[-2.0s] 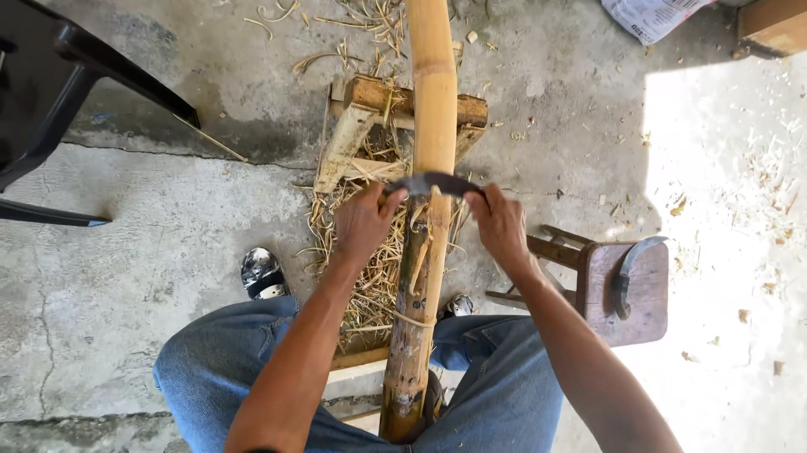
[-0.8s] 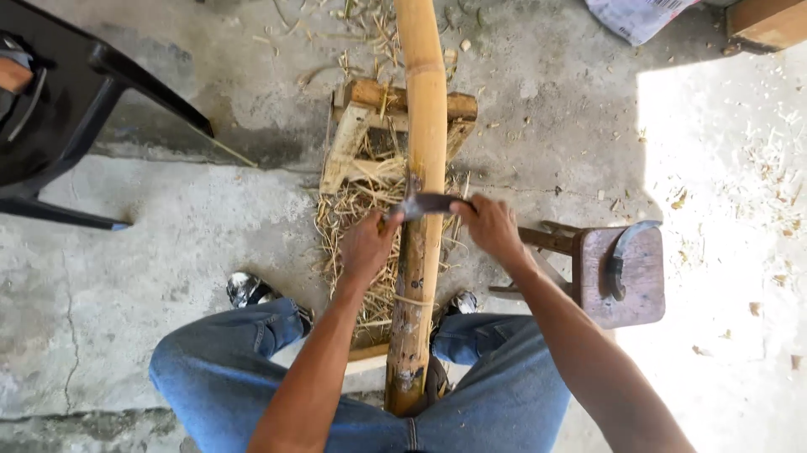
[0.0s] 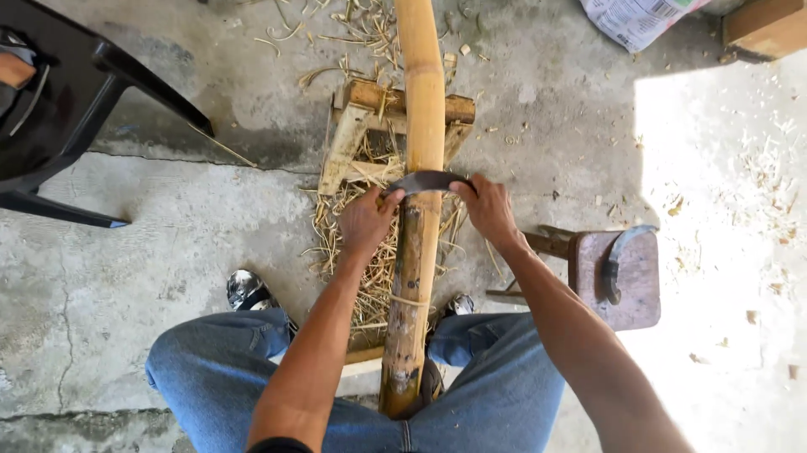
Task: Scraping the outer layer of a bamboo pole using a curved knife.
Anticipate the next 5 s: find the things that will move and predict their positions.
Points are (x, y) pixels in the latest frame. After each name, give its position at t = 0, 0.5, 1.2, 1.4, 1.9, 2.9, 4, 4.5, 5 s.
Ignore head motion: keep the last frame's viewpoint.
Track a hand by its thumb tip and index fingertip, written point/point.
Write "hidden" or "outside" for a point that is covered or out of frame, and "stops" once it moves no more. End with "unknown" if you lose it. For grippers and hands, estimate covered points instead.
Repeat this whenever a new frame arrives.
curved knife with yellow handle: (424, 180) (425, 177) (436, 183) (435, 216) (439, 190) (443, 198) (424, 306) (436, 200) (418, 269)
left hand: (401, 195)/(386, 212) (402, 195)/(388, 208) (416, 194)/(398, 208) (413, 226)/(395, 239) (418, 206)/(397, 218) (421, 204)/(400, 215) (410, 310)/(383, 316) (416, 207)/(394, 218) (403, 270)/(384, 280)
right hand: (454, 184)/(470, 197) (458, 185)/(473, 198) (463, 184)/(479, 194) (466, 220)/(477, 232) (465, 203)/(475, 208) (469, 207)/(476, 212) (444, 316)/(457, 320) (461, 210)/(471, 217) (444, 278)/(445, 276)

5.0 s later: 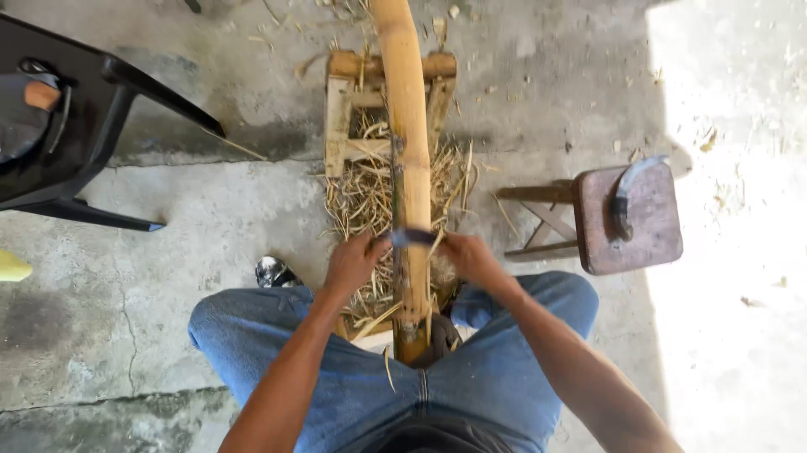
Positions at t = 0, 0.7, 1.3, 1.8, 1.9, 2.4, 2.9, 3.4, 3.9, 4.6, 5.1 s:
curved knife with yellow handle: (407, 237) (403, 286) (402, 237) (401, 157) (400, 170) (399, 269) (407, 220) (409, 195) (415, 204) (402, 296) (398, 247)
left hand: (388, 238)/(375, 250) (384, 278)/(369, 285) (383, 241)/(371, 254) (382, 171)/(369, 186) (382, 181)/(369, 194) (376, 272)/(368, 281) (390, 234)/(370, 247) (395, 210)/(374, 228) (403, 214)/(380, 222) (389, 303)/(370, 313) (387, 265)/(368, 280)
right hand: (435, 243)/(438, 242) (437, 288)/(451, 296) (434, 244)/(445, 257) (430, 166)/(445, 173) (430, 177)/(445, 186) (429, 280)/(441, 285) (430, 220)/(440, 224) (428, 206)/(435, 212) (425, 209)/(431, 209) (422, 288)/(430, 288) (427, 248)/(431, 252)

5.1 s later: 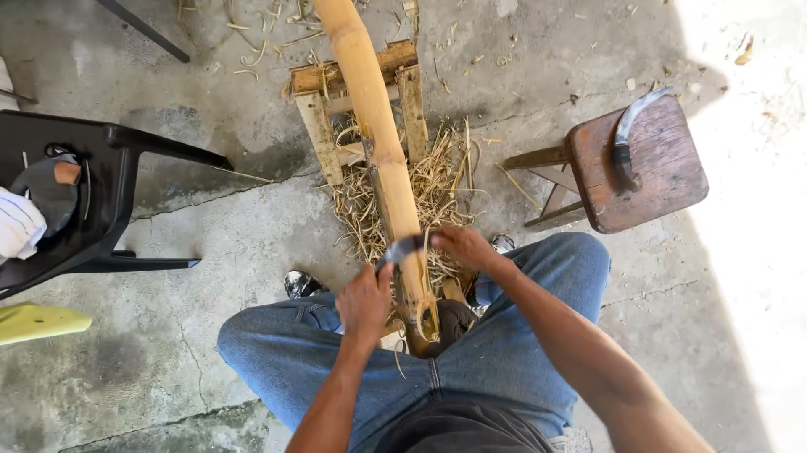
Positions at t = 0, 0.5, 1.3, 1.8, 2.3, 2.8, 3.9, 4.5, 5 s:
curved knife with yellow handle: (402, 248) (410, 284) (393, 287) (360, 238) (361, 223) (366, 220) (372, 241) (366, 241) (329, 251)
bamboo pole: (387, 164) (387, 164) (388, 161) (374, 167) (378, 150) (381, 149) (387, 172) (376, 162) (375, 159)
left hand: (391, 269)/(377, 285) (391, 302)/(381, 312) (400, 263)/(412, 259) (398, 269)/(396, 270) (404, 255)/(399, 259) (414, 251)/(399, 273) (411, 277)/(400, 268) (403, 273)/(402, 284) (346, 264)/(346, 270)
right hand: (433, 243)/(440, 246) (458, 260)/(460, 263) (383, 221)/(415, 201) (369, 221)/(381, 201) (373, 208)/(385, 180) (388, 210)/(388, 209) (374, 233)/(398, 197) (365, 218)/(395, 190) (406, 176)/(419, 172)

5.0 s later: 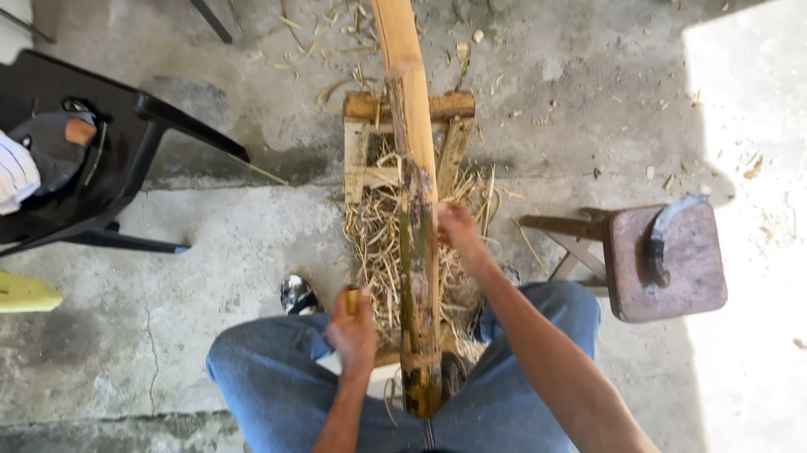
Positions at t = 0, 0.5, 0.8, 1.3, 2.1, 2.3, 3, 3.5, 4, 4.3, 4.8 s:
curved knife with yellow handle: (353, 271) (407, 150) (403, 134) (406, 147) (408, 196) (410, 153) (414, 132) (418, 216) (411, 202) (414, 112) (412, 123)
left hand: (370, 288)/(365, 292) (385, 166)/(375, 183) (384, 153)/(371, 172) (388, 166)/(372, 182) (385, 209)/(369, 225) (391, 174)/(371, 189) (394, 148)/(372, 160) (401, 216)/(381, 229) (389, 209)/(372, 227) (392, 136)/(376, 153) (390, 145)/(378, 164)
right hand: (440, 208)/(451, 205) (443, 127)/(442, 127) (432, 127)/(442, 136) (438, 142)/(444, 147) (442, 191)/(450, 199) (444, 165)/(449, 172) (444, 142)/(449, 150) (452, 215)/(457, 227) (448, 197)/(460, 207) (450, 120)/(460, 127) (448, 132)/(463, 144)

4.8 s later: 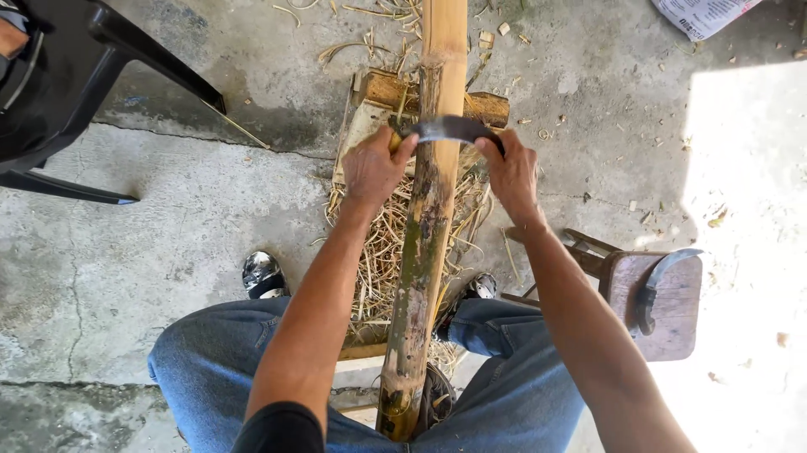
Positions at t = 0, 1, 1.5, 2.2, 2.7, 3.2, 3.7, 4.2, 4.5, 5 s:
curved knife with yellow handle: (440, 128) (434, 160) (430, 181) (432, 195) (435, 201) (434, 200) (432, 186) (435, 151) (430, 209) (431, 214)
left hand: (412, 148)/(394, 164) (407, 173)/(391, 187) (398, 188)/(384, 203) (403, 196)/(385, 214) (410, 203)/(388, 218) (409, 203)/(387, 216) (413, 188)/(390, 202) (413, 171)/(387, 185) (421, 212)/(393, 222) (416, 222)/(389, 232)
right hand: (477, 148)/(487, 161) (478, 166)/(491, 179) (474, 179)/(486, 193) (471, 199)/(478, 210) (474, 208)/(476, 220) (473, 203)/(473, 217) (468, 193)/(470, 206) (462, 176)/(463, 182) (460, 219)/(456, 232) (455, 228)/(456, 242)

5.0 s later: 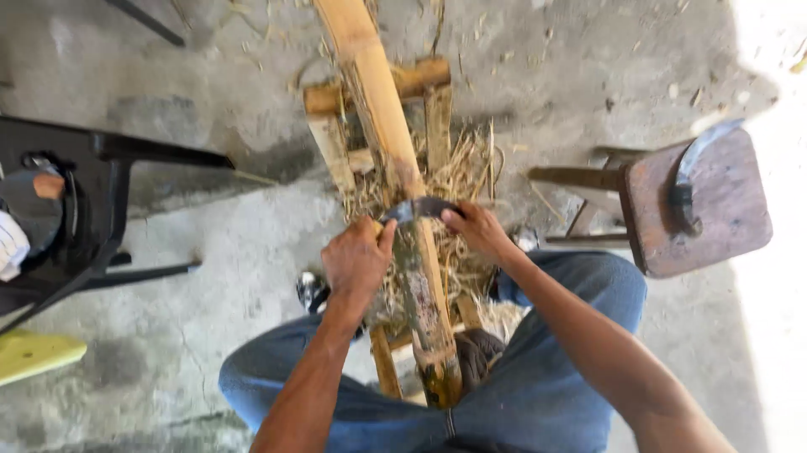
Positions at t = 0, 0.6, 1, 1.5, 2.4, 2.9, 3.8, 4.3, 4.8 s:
curved knife with yellow handle: (411, 209) (416, 265) (411, 181) (417, 245) (422, 225) (433, 269) (426, 273) (410, 186) (429, 302)
left hand: (390, 224)/(370, 242) (398, 280)/(380, 294) (394, 207)/(374, 224) (404, 263)/(384, 279) (412, 254)/(389, 269) (421, 287)/(401, 299) (410, 290)/(391, 303) (391, 207)/(374, 224) (410, 309)/(392, 323)
right hand: (444, 213)/(456, 224) (447, 265)/(461, 270) (435, 190)/(440, 187) (445, 250)/(457, 255) (452, 237)/(450, 227) (452, 271)/(458, 272) (450, 274)/(460, 275) (436, 191)/(448, 191) (456, 291)/(464, 290)

